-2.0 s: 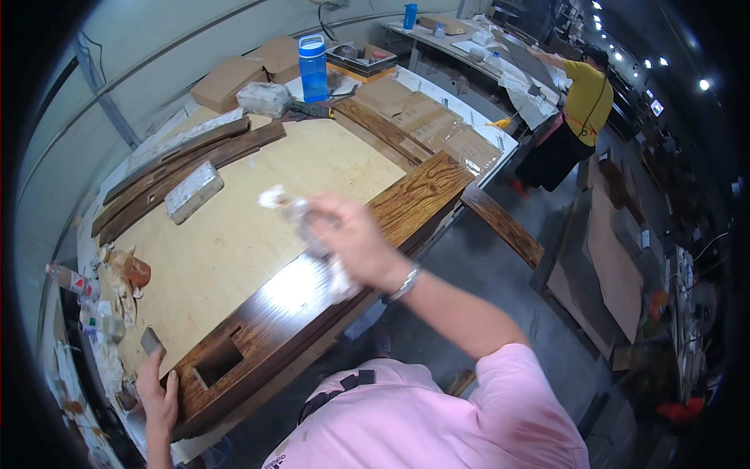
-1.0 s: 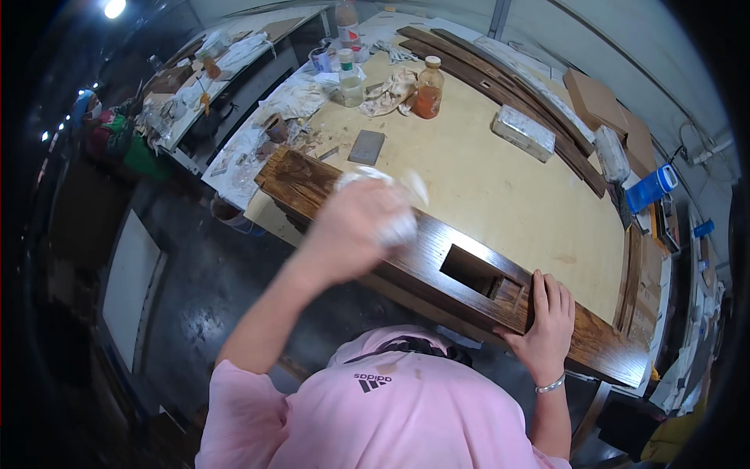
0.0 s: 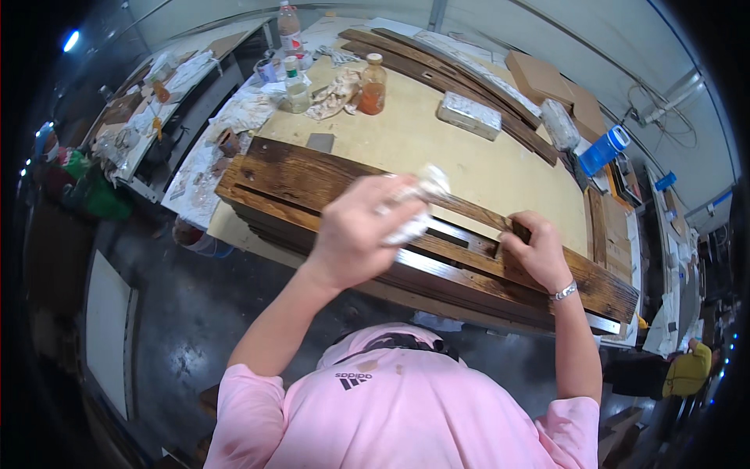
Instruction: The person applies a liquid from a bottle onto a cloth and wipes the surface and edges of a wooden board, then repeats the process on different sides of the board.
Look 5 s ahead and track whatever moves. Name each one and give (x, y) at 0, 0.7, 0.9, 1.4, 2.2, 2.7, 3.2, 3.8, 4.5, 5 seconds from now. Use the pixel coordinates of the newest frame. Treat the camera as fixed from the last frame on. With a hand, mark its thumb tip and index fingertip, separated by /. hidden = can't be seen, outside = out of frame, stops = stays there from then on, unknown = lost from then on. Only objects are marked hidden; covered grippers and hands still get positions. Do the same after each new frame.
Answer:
white stained cloth: (412, 205) (382, 199) (430, 216) (490, 239) (492, 245) (499, 246) (524, 244) (206, 219) (235, 192) (227, 214)
dark wooden board with slot: (504, 232) (479, 252) (480, 263) (604, 280) (586, 297) (587, 299) (269, 143) stops
left hand: (398, 224)/(420, 204) (376, 204)/(389, 189) (417, 223)/(433, 210) (484, 247)/(493, 232) (486, 252)/(496, 238) (493, 254)/(505, 238) (519, 265)/(528, 245) (197, 205)/(194, 191) (233, 165)/(233, 159) (235, 199)/(241, 178)
right hand: (503, 237)/(510, 222) (485, 296)/(511, 237) (480, 294)/(507, 241) (606, 301)/(633, 271) (582, 298)/(599, 304) (581, 303)/(598, 305) (583, 304)/(591, 308) (548, 390)/(547, 394) (517, 201)/(512, 186) (244, 165)/(249, 154)

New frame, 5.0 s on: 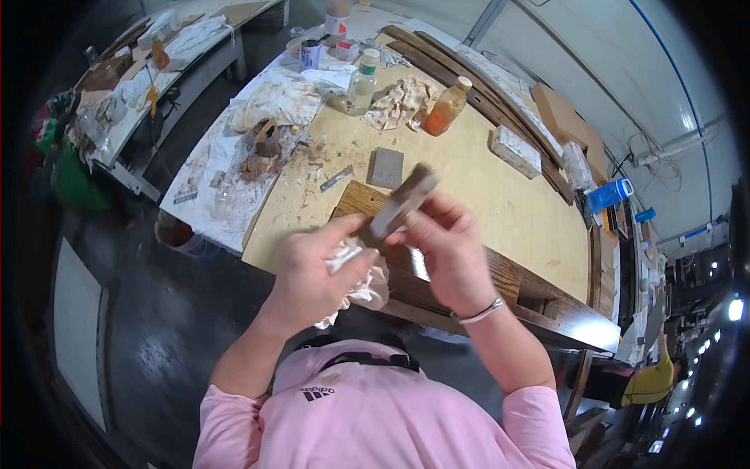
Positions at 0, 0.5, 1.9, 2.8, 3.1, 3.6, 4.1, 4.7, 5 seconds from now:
white stained cloth: (354, 276) hidden (345, 219) (286, 208) (247, 235) (282, 191) (428, 234) (450, 231) (423, 216)
thin gray-brown sanding block: (400, 205) (338, 227) (472, 213) (360, 172) (432, 215) (448, 226) (542, 276) (619, 324) (614, 324)
left hand: (375, 258)/(371, 223) (398, 304)/(390, 247) (348, 222)/(356, 194) (289, 187)/(285, 182) (243, 213)/(242, 210) (277, 170)/(278, 166) (432, 213)/(440, 199) (461, 220)/(464, 212) (436, 205)/(434, 199)
right hand: (405, 216)/(396, 194) (365, 233)/(341, 214) (473, 218)/(471, 210) (362, 186)/(371, 179) (432, 223)/(439, 221) (451, 235)/(456, 237) (542, 281)/(546, 280) (617, 323)/(616, 329) (614, 325)/(613, 322)

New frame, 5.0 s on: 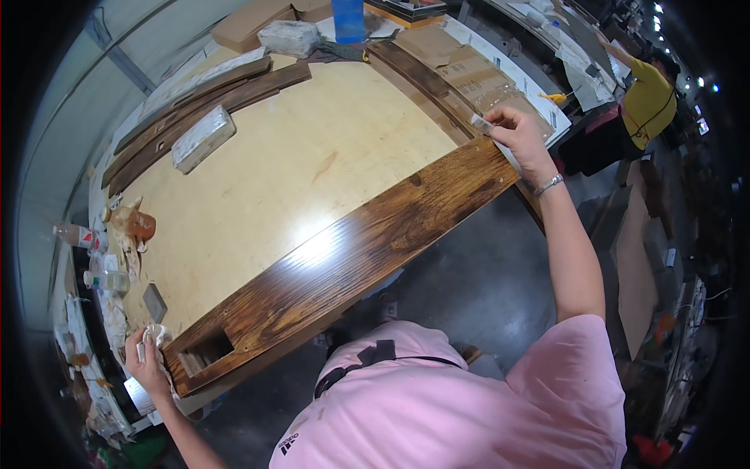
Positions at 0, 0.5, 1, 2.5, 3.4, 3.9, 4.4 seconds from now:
white stained cloth: (155, 347) (148, 346) (151, 339) (139, 444) (143, 397) (151, 397) (153, 384)
thin gray-brown sanding block: (485, 127) (500, 149) (513, 201) (146, 414) (216, 381) (104, 394) (153, 377)
left hand: (147, 339)/(146, 333) (140, 339)/(138, 334) (139, 336)/(139, 332) (125, 448)/(120, 440) (148, 399)/(134, 388) (122, 395)/(110, 390) (140, 373)/(136, 371)
right hand: (485, 129)/(483, 124) (505, 156)/(499, 146) (513, 205)/(516, 195) (160, 413)/(155, 412) (212, 391)/(202, 377) (169, 396)/(146, 379) (169, 404)/(143, 396)

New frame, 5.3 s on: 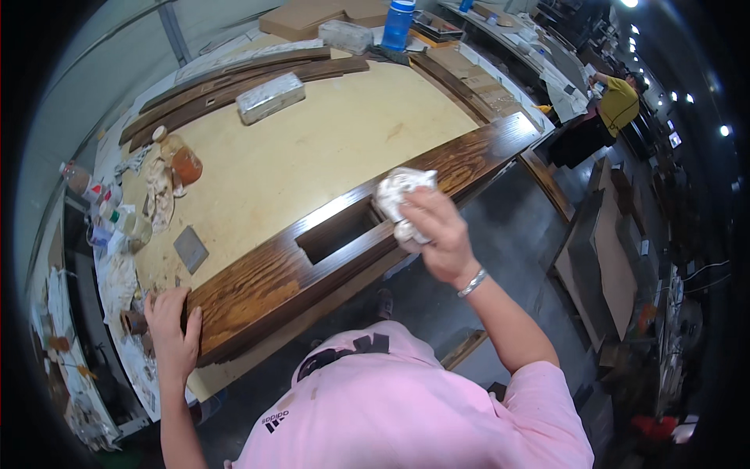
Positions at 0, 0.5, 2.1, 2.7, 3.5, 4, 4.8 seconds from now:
white stained cloth: (405, 202) (416, 187) (302, 295) (203, 317) (183, 267) (206, 296) (275, 268)
left hand: (194, 312)/(185, 294) (185, 315)/(177, 297) (324, 316)/(287, 263) (198, 328)/(187, 313) (181, 303)/(182, 278) (212, 301)/(198, 284) (297, 298)/(289, 255)
right hand: (415, 231)/(404, 208) (421, 192)/(411, 168) (283, 325)/(272, 244) (323, 274)/(322, 258) (320, 278)/(322, 259) (317, 277)/(319, 258) (315, 280)/(322, 264)

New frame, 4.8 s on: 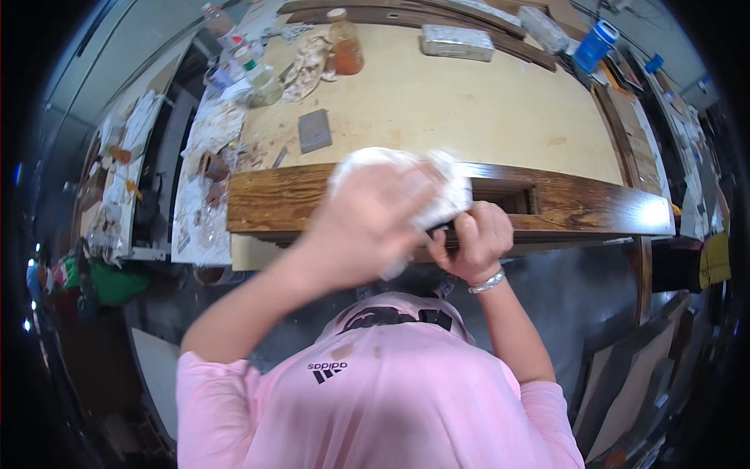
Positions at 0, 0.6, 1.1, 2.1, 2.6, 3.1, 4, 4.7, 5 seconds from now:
white stained cloth: (410, 190) (361, 187) (339, 168) (592, 186) (600, 209) (600, 212) (591, 186) (587, 187) (567, 180)
left hand: (414, 230)/(437, 186) (341, 215)/(354, 174) (307, 170)/(323, 129) (321, 178)/(317, 166) (324, 175)/(321, 162) (325, 177)/(321, 164) (319, 177)/(316, 165) (324, 173)/(321, 158) (304, 174)/(305, 162)
right hand: (438, 225)/(455, 214) (450, 223)/(461, 208) (374, 227)/(421, 136) (587, 180)/(589, 163) (588, 190)/(589, 175) (591, 193)/(589, 178) (572, 195)/(577, 174) (596, 198)/(597, 177) (567, 190)/(570, 170)

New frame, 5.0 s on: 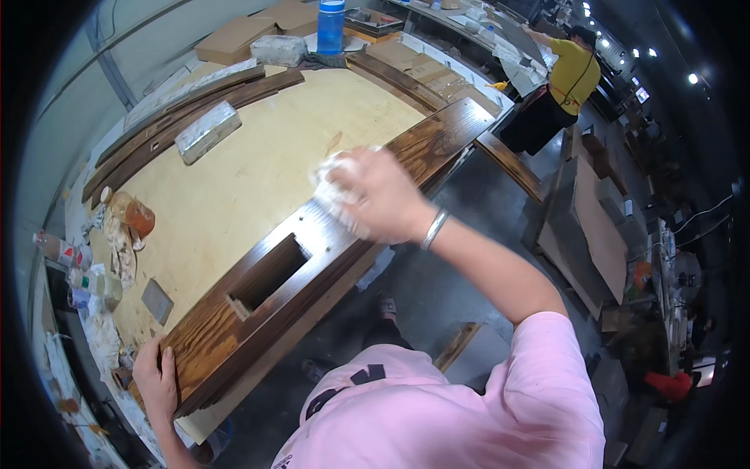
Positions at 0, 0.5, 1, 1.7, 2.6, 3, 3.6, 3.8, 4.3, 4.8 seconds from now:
white stained cloth: (337, 188) (475, 88) (460, 108) (482, 110) (469, 118) (206, 285) (120, 389) (219, 321) (180, 354) (140, 424)
dark wooden board with slot: (316, 237) (314, 245) (285, 265) (277, 262) (308, 235) (312, 234) (309, 232) (312, 234) (317, 226) (306, 231)
left hand: (164, 352)/(160, 342) (144, 361)/(143, 361) (140, 367)/(141, 373) (138, 365)/(139, 378) (161, 348)/(154, 351) (237, 316)/(195, 274) (137, 393)/(128, 384) (229, 339)/(213, 314) (198, 364)/(181, 349) (123, 409)/(128, 415)
right hand: (345, 196)/(334, 177) (485, 87)/(475, 74) (453, 96)/(450, 98) (481, 104)/(473, 96) (484, 108)/(476, 93) (284, 282)/(239, 209) (313, 277)/(268, 228) (315, 275)/(269, 231) (317, 272)/(276, 225) (308, 280)/(267, 234)

